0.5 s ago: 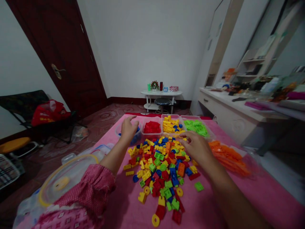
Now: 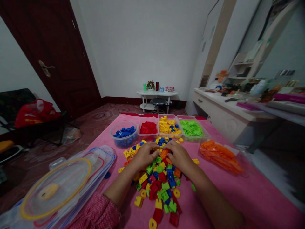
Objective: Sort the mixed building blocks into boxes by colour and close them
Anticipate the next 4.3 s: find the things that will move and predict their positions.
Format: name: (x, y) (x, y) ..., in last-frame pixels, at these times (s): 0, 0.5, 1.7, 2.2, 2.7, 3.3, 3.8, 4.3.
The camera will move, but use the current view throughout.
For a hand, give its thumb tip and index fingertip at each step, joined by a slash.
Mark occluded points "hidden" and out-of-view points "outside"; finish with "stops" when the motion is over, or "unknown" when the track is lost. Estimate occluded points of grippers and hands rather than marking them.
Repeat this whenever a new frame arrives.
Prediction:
orange block: (164, 153) (166, 155) (208, 141) hidden hidden hidden hidden hidden
handful of red blocks: hidden hidden hidden hidden (179, 156) (167, 160) (164, 156) hidden
left hand: (159, 151)/(161, 147) (158, 151)/(162, 149) (158, 152)/(161, 148) (158, 152)/(160, 149) (158, 152)/(160, 149) (156, 152)/(161, 150) (161, 141)/(173, 152) unknown
right hand: (170, 153)/(162, 149) (170, 157)/(165, 151) (201, 155)/(200, 156) (198, 165)/(197, 167) (180, 158)/(178, 155) (168, 161)/(166, 159) (161, 159)/(158, 150) (177, 139)/(175, 137)

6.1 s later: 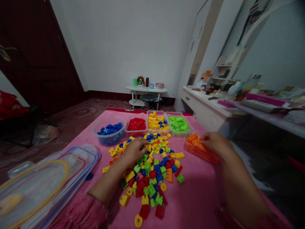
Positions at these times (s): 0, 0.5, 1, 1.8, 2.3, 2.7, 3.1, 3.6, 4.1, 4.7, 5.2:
handful of yellow blocks: (178, 155) (176, 154) (168, 153) (151, 152) (154, 138) (159, 119) hidden hidden hidden hidden hidden
left hand: (147, 148)/(150, 144) (148, 147)/(152, 143) (139, 148)/(141, 148) (153, 147)/(151, 148) (146, 139)/(149, 139) (143, 144)/(145, 143) stops
right hand: (204, 142)/(201, 140) (181, 157)/(175, 156) (175, 151)/(176, 152) (150, 148)/(150, 142) (155, 132)/(156, 129) (160, 121)/(159, 119) unknown

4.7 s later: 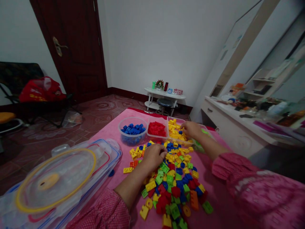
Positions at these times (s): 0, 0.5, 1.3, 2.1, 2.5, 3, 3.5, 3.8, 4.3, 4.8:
small bunch of blue blocks: (181, 132) (183, 132) (186, 132) outside (177, 172) hidden hidden hidden hidden hidden
handful of green blocks: hidden hidden hidden hidden hidden hidden (171, 162) (172, 162) (175, 158) (205, 138)
pile of mixed blocks: (171, 179) (171, 179) (171, 179) (170, 180) (163, 176) (165, 178) (171, 179) stops
left hand: (166, 153)/(167, 154) (165, 153)/(168, 154) (166, 153)/(167, 154) (166, 153)/(167, 153) (167, 151)/(165, 156) (157, 179)/(163, 167) (161, 172)/(165, 167) (174, 149)/(171, 150) (180, 151)/(176, 156) (171, 140)/(170, 143)
right hand: (184, 130)/(181, 129) (182, 132)/(179, 131) (188, 136)/(185, 131) outside (174, 174)/(172, 169) (172, 161)/(165, 153) (176, 167)/(170, 159) (173, 165)/(174, 160) (169, 164)/(168, 150) (199, 137)/(202, 129)

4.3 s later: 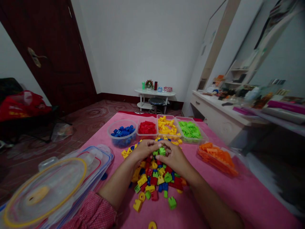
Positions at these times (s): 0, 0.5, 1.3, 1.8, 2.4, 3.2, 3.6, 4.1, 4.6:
handful of green blocks: (161, 151) (189, 129) hidden hidden hidden hidden hidden hidden hidden
handful of green blocks: hidden hidden hidden hidden hidden (176, 160) (178, 166) (172, 154) (170, 155)
left hand: (164, 145)/(162, 150) (156, 135)/(157, 139) (173, 188)/(176, 181) (166, 154)/(166, 150) (170, 150)/(169, 146) (166, 171)/(170, 167) (161, 168)/(162, 166) (166, 146)/(164, 153) (168, 146)/(161, 156)
right hand: (157, 158)/(155, 146) (183, 129)/(186, 121) (179, 140)/(180, 136) (171, 151)/(169, 146) (173, 144)/(173, 141) (177, 164)/(175, 159) (179, 174)/(174, 165) (170, 159)/(171, 154) (162, 157)/(160, 151)

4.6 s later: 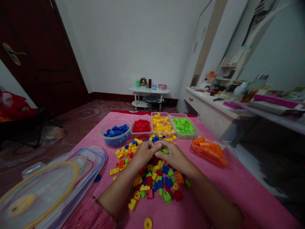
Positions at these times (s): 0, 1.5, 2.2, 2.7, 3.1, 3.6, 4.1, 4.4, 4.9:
handful of yellow blocks: hidden hidden hidden (161, 154) (159, 148) (161, 152) (164, 152) (169, 130) hidden
pile of mixed blocks: (152, 170) (152, 170) (152, 170) (152, 170) (152, 170) (152, 170) (152, 170) (152, 170) (128, 173)
left hand: (162, 143)/(155, 153) (151, 149)/(151, 144) (155, 150)/(154, 150) (155, 155)/(162, 153) (159, 147)/(159, 143) (156, 143)/(155, 141) (162, 143)/(163, 136) (123, 118)/(124, 117) (102, 115)/(103, 118)
right hand: (156, 154)/(154, 148) (167, 151)/(167, 145) (168, 153)/(166, 152) (167, 165)/(164, 158) (160, 153)/(158, 143) (157, 155)/(156, 152) (163, 138)/(158, 142) (168, 123)/(167, 125) (109, 179)/(107, 168)

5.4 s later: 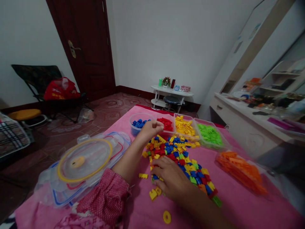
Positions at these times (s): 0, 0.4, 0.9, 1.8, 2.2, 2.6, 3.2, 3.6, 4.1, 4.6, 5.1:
handful of red blocks: hidden hidden hidden (180, 155) (180, 146) (181, 149) (174, 148) (181, 152) (170, 125) hidden hidden
pile of mixed blocks: (175, 166) (176, 173) (177, 171) (187, 174) stops
left hand: (166, 128)/(163, 129) (163, 157)/(164, 149) (165, 149)/(169, 149) (177, 136)/(176, 136) (176, 132)/(183, 141) (184, 144)/(186, 143) (178, 141)/(179, 139) (181, 135)/(191, 145) (173, 121)/(174, 119) (180, 135)/(180, 132) (169, 149)/(175, 149)
right hand: (154, 182)/(151, 178) (185, 162)/(181, 161) (174, 163)/(173, 155) (180, 157)/(180, 156) (189, 144)/(189, 143) (188, 148)/(183, 142) (192, 152)/(191, 152) (186, 146)/(184, 138) (200, 138)/(196, 136) (189, 148)/(185, 144) (179, 159)/(176, 154)

